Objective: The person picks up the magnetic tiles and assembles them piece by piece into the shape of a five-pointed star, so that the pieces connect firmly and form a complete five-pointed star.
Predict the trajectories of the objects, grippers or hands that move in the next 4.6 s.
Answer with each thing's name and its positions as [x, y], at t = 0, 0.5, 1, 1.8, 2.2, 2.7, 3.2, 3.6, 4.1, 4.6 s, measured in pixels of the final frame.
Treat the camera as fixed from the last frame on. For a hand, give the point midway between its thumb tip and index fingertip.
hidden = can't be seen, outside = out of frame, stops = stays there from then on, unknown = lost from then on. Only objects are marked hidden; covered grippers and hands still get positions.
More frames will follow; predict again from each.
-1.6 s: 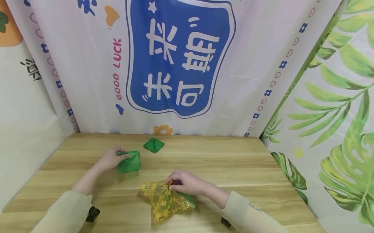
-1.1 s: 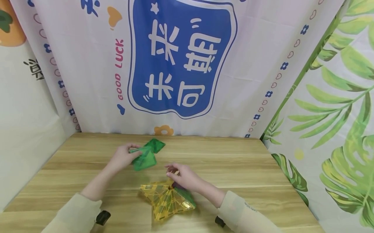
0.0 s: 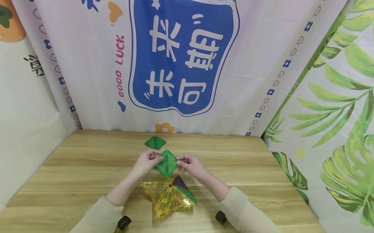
green diamond-shaped magnetic tile pair: [167, 164] [168, 167] [167, 169] [167, 172] [166, 173] [163, 175] [161, 177] stops
left hand: [158, 156] [158, 160] [157, 162] [157, 167] [155, 170] [152, 173] [149, 176] [150, 171] [150, 171] [147, 173]
right hand: [171, 162] [172, 164] [168, 165] [168, 170] [168, 169] [171, 169] [167, 175] [164, 187] [166, 189] [169, 183]

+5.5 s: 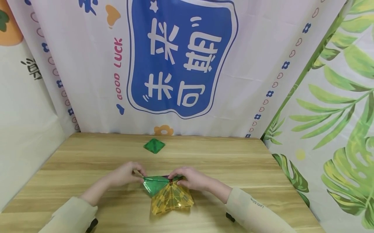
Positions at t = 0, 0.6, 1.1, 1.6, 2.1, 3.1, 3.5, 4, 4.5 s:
green diamond-shaped magnetic tile pair: [154, 146] [154, 146] [155, 145] [156, 146] [156, 151] [154, 162] [154, 166] [155, 164] [164, 154]
left hand: [141, 178] [149, 154] [149, 151] [150, 152] [149, 156] [149, 162] [147, 164] [147, 160] [154, 152]

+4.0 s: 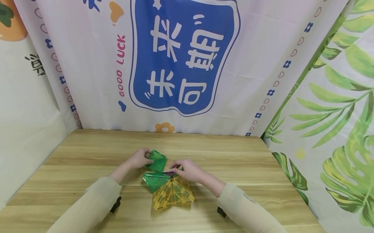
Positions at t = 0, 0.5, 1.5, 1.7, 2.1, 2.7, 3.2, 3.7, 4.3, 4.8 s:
green diamond-shaped magnetic tile pair: [157, 161] [165, 151] [170, 159] [170, 159] [170, 161] [169, 164] [169, 167] [169, 167] [170, 167] hidden
left hand: [148, 157] [155, 149] [161, 153] [160, 154] [160, 157] [160, 160] [160, 163] [155, 162] [144, 176] unknown
right hand: [166, 168] [169, 156] [171, 153] [171, 153] [169, 155] [168, 159] [168, 162] [172, 164] [183, 170] unknown

